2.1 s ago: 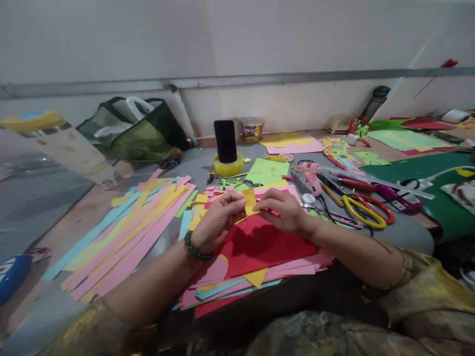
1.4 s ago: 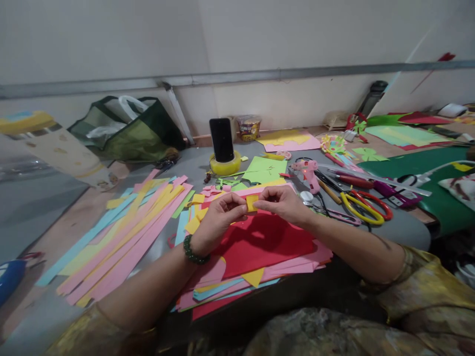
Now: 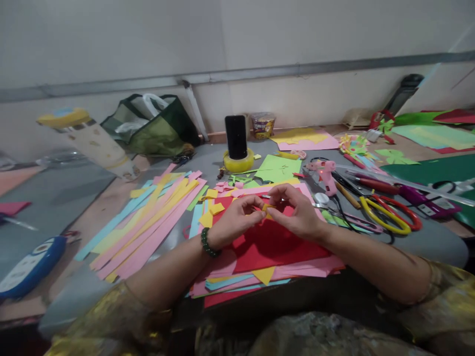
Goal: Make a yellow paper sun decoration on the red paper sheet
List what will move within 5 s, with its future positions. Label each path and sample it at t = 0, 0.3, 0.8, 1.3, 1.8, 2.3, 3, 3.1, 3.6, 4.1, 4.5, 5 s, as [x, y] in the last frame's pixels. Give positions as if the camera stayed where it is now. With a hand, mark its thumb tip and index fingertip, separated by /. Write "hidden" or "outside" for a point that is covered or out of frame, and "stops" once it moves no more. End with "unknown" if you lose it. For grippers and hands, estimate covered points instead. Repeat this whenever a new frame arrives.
short yellow paper strip: [266, 210] [221, 182] hidden hidden hidden hidden hidden hidden hidden hidden hidden hidden
short yellow paper strip: hidden [246, 218] [246, 218] [246, 218] [246, 218] [246, 218] [247, 218] [246, 219] [256, 202] [259, 209] [260, 200] [267, 235]
left hand: [273, 217]/[264, 214] [221, 187]/[222, 186] [235, 192]/[233, 191] [245, 222]/[242, 222] [249, 225]/[242, 219] [244, 222]/[243, 215] [247, 222]/[243, 218] [247, 221]/[243, 220] [252, 210]/[245, 217] [268, 211]/[251, 221] [267, 207]/[257, 215] [266, 230]/[266, 233]
right hand: [265, 210]/[268, 198] [269, 205]/[270, 199] [255, 216]/[254, 217] [256, 221]/[254, 214] [255, 218]/[254, 217] [258, 218]/[253, 214] [260, 218]/[254, 218] [260, 218]/[252, 217] [258, 210]/[257, 196] [269, 207]/[261, 191] [263, 210]/[261, 213] [310, 202]/[334, 212]

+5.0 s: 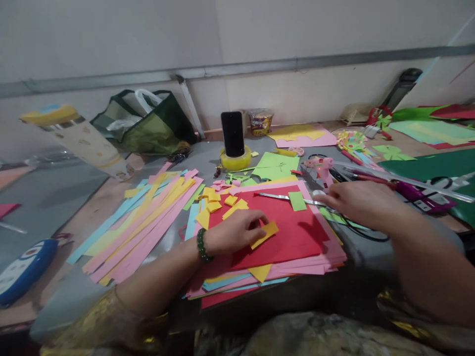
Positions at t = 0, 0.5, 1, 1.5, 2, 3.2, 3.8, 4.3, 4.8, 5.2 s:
pink hot glue gun: [321, 168] [323, 168] [330, 178] [292, 208] [293, 211] hidden [319, 168] stops
short yellow paper strip: [265, 233] [263, 227] [260, 224] [258, 222] [258, 222] [247, 190] [223, 171] [249, 192] [257, 192] [260, 195]
left hand: [265, 229]/[264, 232] [258, 229]/[257, 228] [254, 222]/[251, 225] [252, 220]/[249, 223] [252, 220]/[249, 224] [255, 190]/[241, 194] [228, 170]/[216, 172] [256, 194]/[243, 192] [261, 197]/[252, 195] [263, 199]/[255, 202]
right hand: [308, 200]/[333, 209] [319, 175]/[326, 182] [317, 191]/[316, 196] [289, 222]/[314, 225] [288, 224]/[306, 229] unknown

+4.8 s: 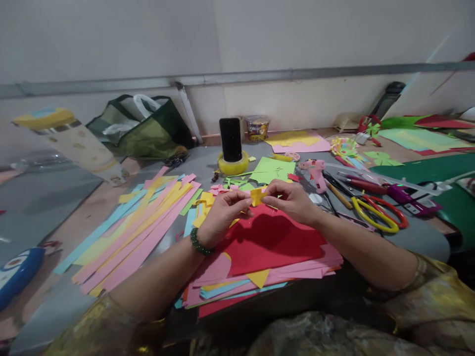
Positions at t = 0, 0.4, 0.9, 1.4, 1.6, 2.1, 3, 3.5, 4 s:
short yellow paper strip: [256, 197] [259, 200] [261, 203] [260, 206] [241, 195] hidden hidden hidden hidden
short yellow paper strip: [234, 217] [234, 217] [234, 217] [234, 217] [234, 217] [234, 217] [240, 211] [260, 218] [266, 216]
left hand: [260, 202]/[251, 200] [262, 204]/[254, 206] [263, 208]/[257, 210] [263, 209]/[255, 211] [239, 195]/[234, 196] [213, 195]/[212, 195] [230, 225]/[233, 227] [255, 239]/[253, 236] [263, 223]/[255, 235]
right hand: [260, 199]/[266, 203] [257, 200]/[267, 202] [262, 203]/[266, 193] [260, 207]/[264, 197] [265, 195]/[269, 191] [266, 198]/[268, 203] [265, 202]/[270, 206] [266, 208]/[265, 214] [285, 208]/[283, 201]

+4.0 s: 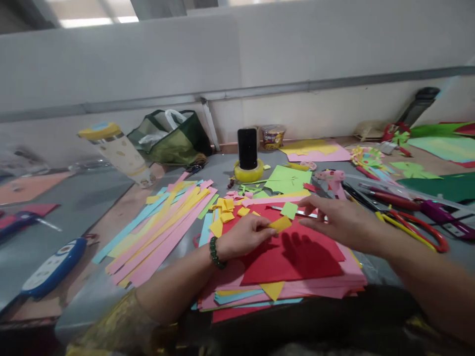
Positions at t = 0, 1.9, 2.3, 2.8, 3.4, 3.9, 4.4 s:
pink hot glue gun: [332, 180] [309, 232] [309, 230] [308, 226] [350, 193] [339, 178] [339, 184]
short yellow paper strip: [280, 225] [271, 237] [271, 236] [270, 236] [264, 217] [259, 196] [265, 204]
left hand: [276, 233]/[269, 243] [265, 237]/[262, 237] [266, 237]/[262, 237] [266, 236]/[263, 236] [268, 217]/[260, 221] [265, 202]/[254, 201] [269, 206]/[257, 208]
right hand: [299, 218]/[298, 211] [300, 245]/[334, 253] [300, 245]/[330, 251] [300, 244]/[336, 250] [330, 205]/[319, 206] [327, 182]/[335, 197] [313, 211]/[309, 205]

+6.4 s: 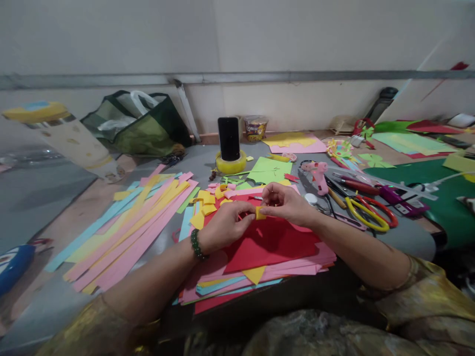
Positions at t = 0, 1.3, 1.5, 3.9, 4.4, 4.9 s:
pink hot glue gun: [316, 173] [316, 173] [316, 173] [288, 215] [304, 201] [316, 160]
short yellow paper strip: hidden [234, 212] [238, 214] [253, 226] [253, 226] [253, 203]
left hand: [253, 216]/[257, 222] [234, 219]/[224, 216] [232, 218]/[227, 221] [249, 226]/[245, 227] [251, 223]/[243, 227] [256, 207]/[240, 206]
right hand: [258, 213]/[264, 200] [261, 206]/[263, 211] [261, 208]/[262, 211] [278, 232]/[316, 236] [300, 213]/[291, 207] [306, 166]/[316, 181]

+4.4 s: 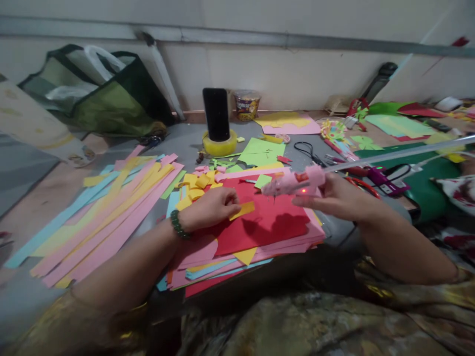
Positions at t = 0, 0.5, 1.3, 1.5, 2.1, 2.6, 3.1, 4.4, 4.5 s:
pink hot glue gun: [298, 183] [310, 141] [305, 156] stops
short yellow paper strip: [243, 210] [243, 186] [242, 181] [245, 191] [248, 189] [250, 192] [248, 193] hidden hidden
left hand: [242, 206]/[233, 211] [247, 190]/[230, 189] [247, 186]/[231, 184] [253, 190]/[239, 194] [249, 195]/[244, 202] [244, 197]/[247, 206] [253, 203]/[248, 198] [241, 179]/[236, 181] [240, 168]/[235, 174]
right hand: [293, 195]/[284, 189] [300, 147]/[309, 163] [257, 190]/[239, 189] [255, 199]/[245, 203] [245, 190]/[257, 192] [247, 194]/[254, 183] [244, 192]/[248, 181] [376, 222]/[376, 229] [391, 215]/[386, 222]

